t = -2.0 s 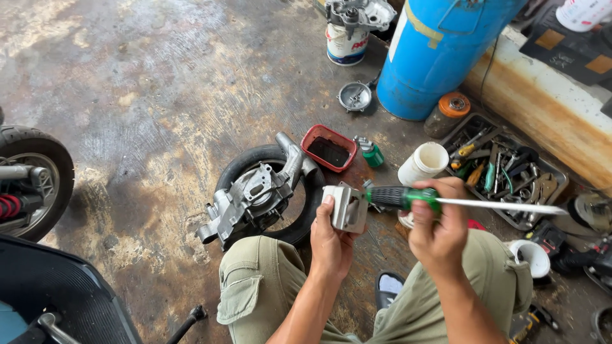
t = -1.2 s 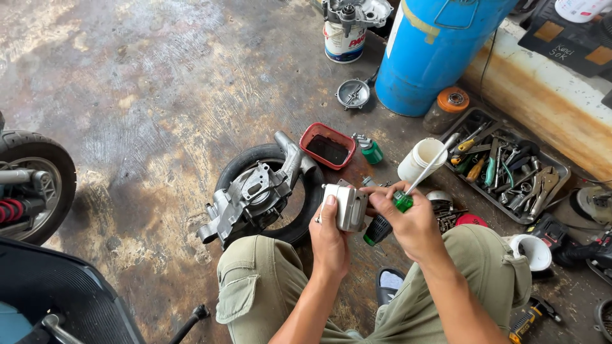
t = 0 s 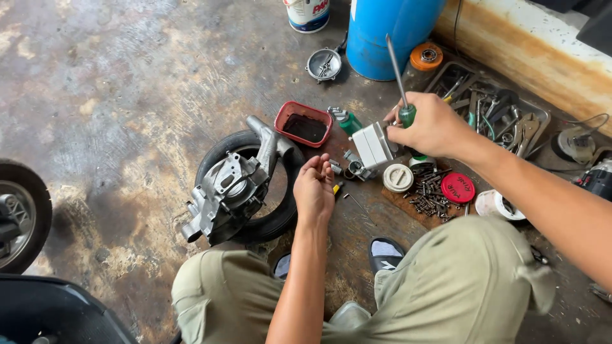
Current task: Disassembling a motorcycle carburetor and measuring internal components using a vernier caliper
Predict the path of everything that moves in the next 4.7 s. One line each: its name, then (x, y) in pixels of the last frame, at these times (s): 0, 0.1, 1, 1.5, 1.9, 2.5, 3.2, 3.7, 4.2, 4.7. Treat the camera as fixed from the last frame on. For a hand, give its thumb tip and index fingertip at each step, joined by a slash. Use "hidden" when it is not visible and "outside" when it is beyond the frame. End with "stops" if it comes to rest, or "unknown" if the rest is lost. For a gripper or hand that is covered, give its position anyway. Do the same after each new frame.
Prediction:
green and black handled screwdriver: (404, 100) (404, 106) (377, 202) (376, 196) (390, 182) stops
square silver metal housing: (373, 146) (374, 151) (344, 210) (354, 199) stops
left hand: (320, 174)/(316, 158) (322, 167)/(330, 154) (349, 222)/(338, 200) (352, 226)/(340, 193) (418, 167)/(421, 164) (532, 144)/(543, 136) outside outside unknown
right hand: (390, 135)/(401, 126) (393, 140)/(400, 133) (380, 210)/(384, 202) (387, 213)/(391, 200) (462, 198)/(460, 189) (604, 146)/(597, 135) outside outside outside outside

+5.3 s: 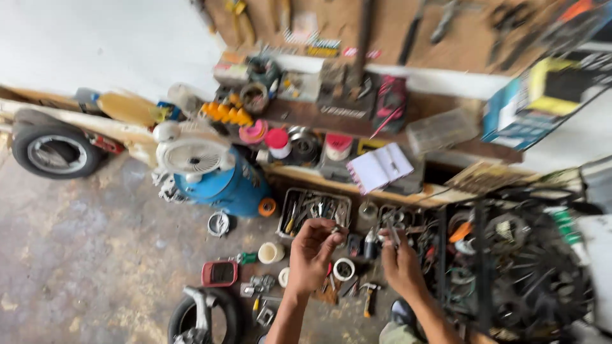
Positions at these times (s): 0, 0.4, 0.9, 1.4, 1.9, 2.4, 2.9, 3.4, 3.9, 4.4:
small metal bushing: (338, 230) (313, 272) (301, 281) (296, 293) (296, 321) (293, 324) (293, 325) (289, 318) stops
steel vernier caliper: (395, 239) (340, 276) (319, 289) (320, 308) (308, 336) (307, 342) (307, 341) (308, 341) (310, 337) (308, 335)
left hand: (339, 239)/(334, 227) (312, 276)/(316, 268) (301, 284)/(301, 278) (295, 299)/(296, 287) (296, 326)/(294, 315) (291, 329)/(292, 319) (292, 331)/(290, 321) (288, 323)/(289, 311) stops
right hand: (386, 244)/(379, 235) (343, 279)/(347, 264) (318, 282)/(314, 268) (320, 295)/(315, 280) (314, 322)/(310, 307) (314, 330)/(312, 315) (315, 328)/(312, 316) (317, 332)/(314, 318) (316, 329)/(316, 315) (317, 329)/(312, 312)

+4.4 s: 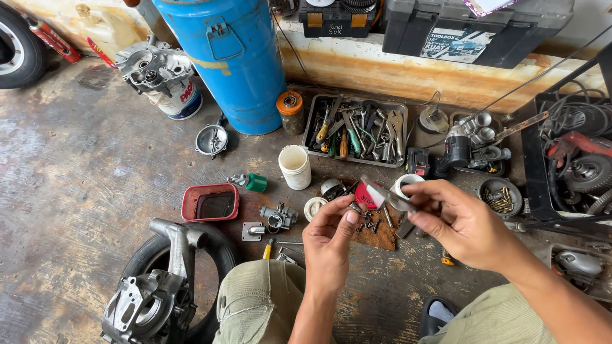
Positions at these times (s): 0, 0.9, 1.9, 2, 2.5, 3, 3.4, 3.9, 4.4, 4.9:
steel vernier caliper: (426, 208) (424, 228) (428, 218) stops
right hand: (417, 224)/(405, 194) (415, 247)/(396, 221) (408, 237)/(394, 213) stops

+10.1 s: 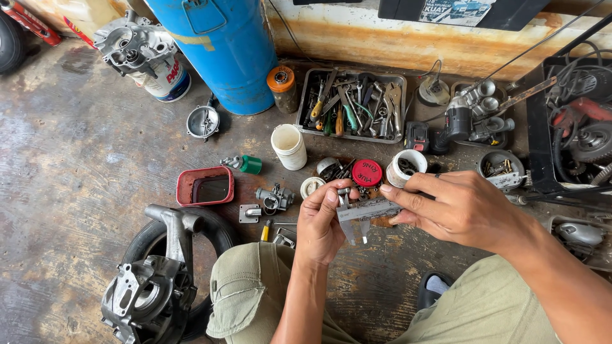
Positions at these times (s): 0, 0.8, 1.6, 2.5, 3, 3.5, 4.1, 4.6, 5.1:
steel vernier caliper: (422, 198) (422, 198) (422, 197) (422, 197) (422, 197) (422, 197) (422, 198) (421, 200) (427, 231)
right hand: (399, 214)/(385, 191) (398, 214)/(384, 190) (399, 213)/(384, 191) (399, 215)/(385, 190) (398, 215)/(384, 191) (399, 214)/(385, 191) (397, 215)/(384, 191) (398, 215)/(385, 192) (399, 229)/(385, 207)

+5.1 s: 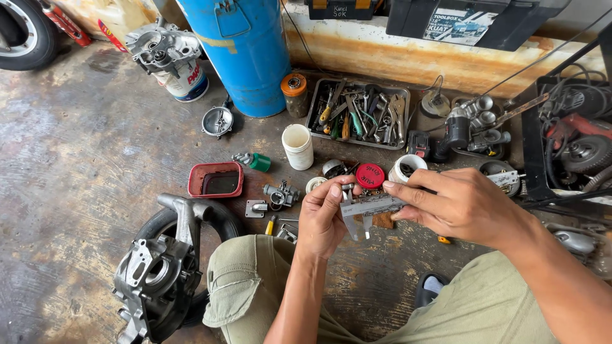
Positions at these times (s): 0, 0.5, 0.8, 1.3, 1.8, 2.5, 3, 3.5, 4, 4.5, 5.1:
small metal bushing: (347, 186) (356, 154) (385, 143) hidden hidden hidden hidden hidden hidden hidden hidden
steel vernier caliper: (427, 195) (522, 191) (549, 187) (464, 186) (487, 231) (580, 254) (565, 251) (512, 222) (512, 222) (512, 222) (589, 242)
left hand: (338, 188)/(350, 179) (343, 160)/(354, 142) (380, 151)/(385, 137) (391, 165)/(391, 159) (418, 207)/(419, 204) (487, 233)/(486, 227) (423, 249)/(427, 245) (369, 244)/(370, 241) (354, 247)/(352, 243) (383, 238)/(381, 233) (480, 260)/(483, 254)
right hand: (402, 210)/(390, 188) (499, 179)/(503, 136) (497, 179)/(525, 161) (454, 200)/(460, 194) (466, 249)/(470, 241) (547, 264)/(559, 258) (565, 275)/(580, 265) (391, 219)/(385, 211) (366, 218)/(362, 212) (418, 227)/(418, 220) (557, 287)/(575, 277)

